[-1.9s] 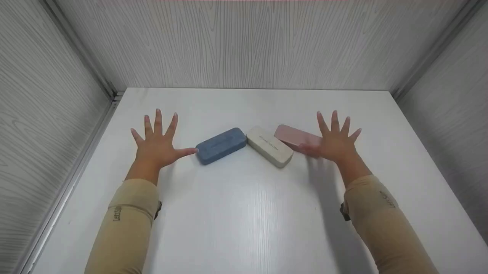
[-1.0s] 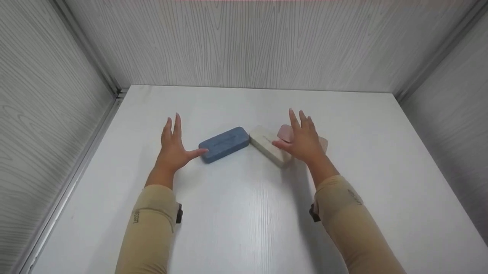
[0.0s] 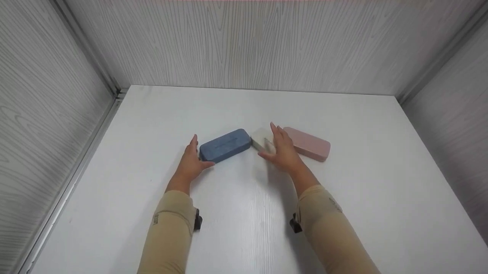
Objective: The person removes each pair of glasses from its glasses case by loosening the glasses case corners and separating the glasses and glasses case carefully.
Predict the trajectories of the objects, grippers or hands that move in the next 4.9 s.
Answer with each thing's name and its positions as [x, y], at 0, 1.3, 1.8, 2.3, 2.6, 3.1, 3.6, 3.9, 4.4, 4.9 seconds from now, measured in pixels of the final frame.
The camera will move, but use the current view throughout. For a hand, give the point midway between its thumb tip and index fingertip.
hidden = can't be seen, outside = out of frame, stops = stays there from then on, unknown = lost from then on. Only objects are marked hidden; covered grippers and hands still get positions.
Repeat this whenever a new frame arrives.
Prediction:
blue glasses case: [226, 145] [224, 153] [225, 154] [224, 154] [223, 154] [221, 153] [218, 166] stops
left hand: [202, 145] [204, 152] [203, 152] [201, 154] [200, 152] [196, 153] [193, 167] stops
right hand: [261, 134] [248, 146] [243, 147] [243, 148] [242, 147] [241, 148] [237, 159] stops

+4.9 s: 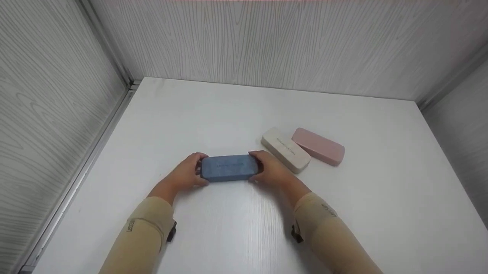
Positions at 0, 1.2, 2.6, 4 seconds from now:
right hand: [246, 162] [247, 158] [247, 143] [238, 155]

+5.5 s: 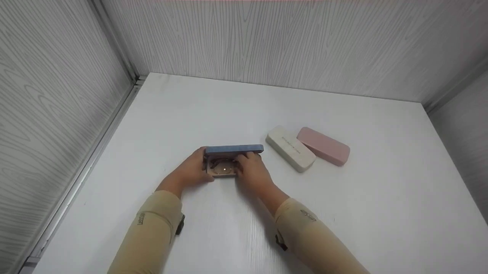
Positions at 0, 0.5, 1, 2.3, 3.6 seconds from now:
dark-framed glasses: [230, 165] [230, 163] [231, 162] [226, 187] [222, 198]
right hand: [233, 160] [234, 159] [238, 158] [230, 181] [222, 183]

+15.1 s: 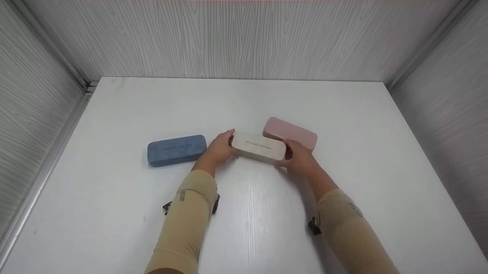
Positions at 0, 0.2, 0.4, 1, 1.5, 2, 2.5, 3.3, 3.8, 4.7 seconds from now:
cream glasses case: [258, 147] [259, 147] [259, 148] [260, 146] [255, 143] [245, 156] [243, 162] stops
left hand: [234, 138] [236, 139] [237, 141] [237, 141] [227, 140] [219, 154] [217, 160] stops
right hand: [275, 149] [276, 148] [276, 149] [277, 144] [273, 139] [265, 150] [262, 156] [261, 156] [259, 156] [259, 152]

